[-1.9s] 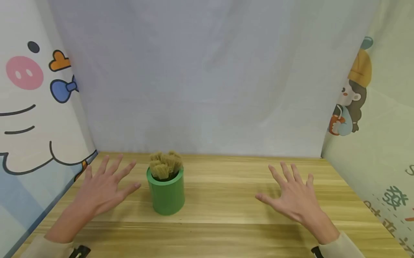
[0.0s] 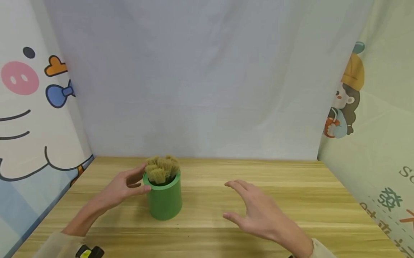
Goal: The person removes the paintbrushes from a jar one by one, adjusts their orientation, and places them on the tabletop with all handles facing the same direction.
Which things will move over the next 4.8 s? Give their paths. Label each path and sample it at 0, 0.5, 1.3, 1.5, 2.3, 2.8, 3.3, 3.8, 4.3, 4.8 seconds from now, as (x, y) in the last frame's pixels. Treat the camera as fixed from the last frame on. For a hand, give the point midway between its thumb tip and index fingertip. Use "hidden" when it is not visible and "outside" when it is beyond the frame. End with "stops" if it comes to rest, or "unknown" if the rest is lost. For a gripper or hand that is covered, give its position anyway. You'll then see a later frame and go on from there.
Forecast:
orange-handled paintbrush: hidden hidden hidden hidden hidden (173, 172) (172, 171) (172, 171) (174, 165) (177, 150)
right hand: (221, 194) (204, 194) (179, 179) (174, 176) (168, 171) (165, 171) (169, 169) (172, 161) (175, 149) (179, 133)

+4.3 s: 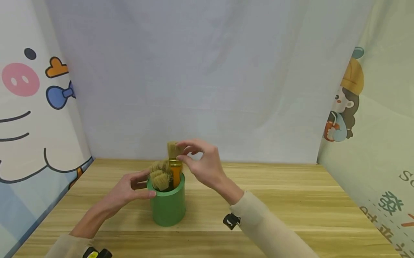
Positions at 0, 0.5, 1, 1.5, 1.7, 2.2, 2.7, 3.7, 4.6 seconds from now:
orange-handled paintbrush: (175, 167) (179, 152) (194, 145) (211, 164) (214, 174) (214, 192) (211, 199) (206, 208) (207, 212)
right hand: (176, 151) (181, 135) (196, 126) (213, 144) (215, 152) (213, 168) (210, 175) (206, 185) (205, 189)

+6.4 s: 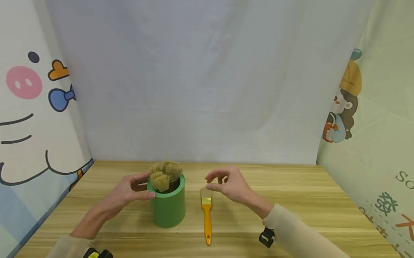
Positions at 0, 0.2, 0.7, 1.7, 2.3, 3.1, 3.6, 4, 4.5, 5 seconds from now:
right hand: (203, 180) (199, 182) (189, 181) (176, 175) (173, 173) (170, 171) (168, 172) (169, 171) (171, 161) (175, 151)

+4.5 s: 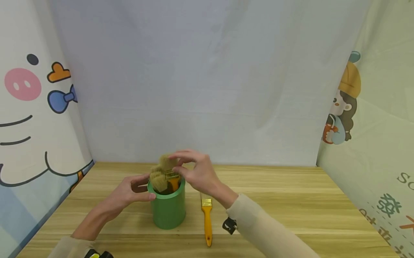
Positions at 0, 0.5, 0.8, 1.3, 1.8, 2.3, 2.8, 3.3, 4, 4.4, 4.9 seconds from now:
orange-handled paintbrush: (171, 175) (175, 169) (176, 161) (186, 151) (207, 171) (223, 200) (224, 212) (223, 213) (223, 214) stops
right hand: (170, 162) (175, 152) (179, 143) (190, 132) (209, 150) (221, 175) (222, 185) (220, 189) stops

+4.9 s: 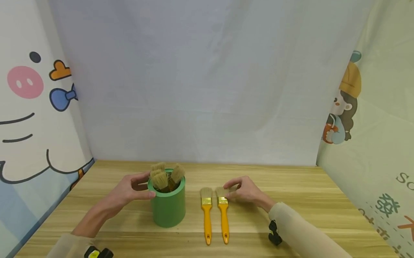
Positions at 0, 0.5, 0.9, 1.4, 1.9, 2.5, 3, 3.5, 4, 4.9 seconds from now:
orange-handled paintbrush: (176, 176) (176, 176) (176, 176) (176, 176) (175, 174) (174, 175) (174, 175) (173, 173) (175, 166) (207, 156)
right hand: (222, 189) (218, 179) (197, 183) (179, 179) (173, 172) (173, 166) (170, 169) (172, 161) (175, 148) (209, 136)

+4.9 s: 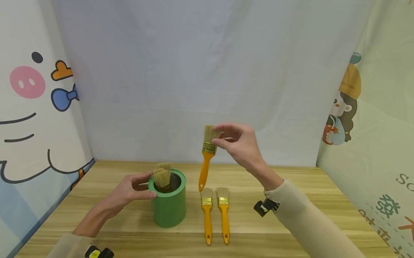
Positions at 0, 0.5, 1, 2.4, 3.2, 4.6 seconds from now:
orange-handled paintbrush: (208, 156) (234, 192) (246, 210) (242, 214) stops
right hand: (210, 137) (230, 166) (240, 183) (236, 190) (236, 191) (214, 189)

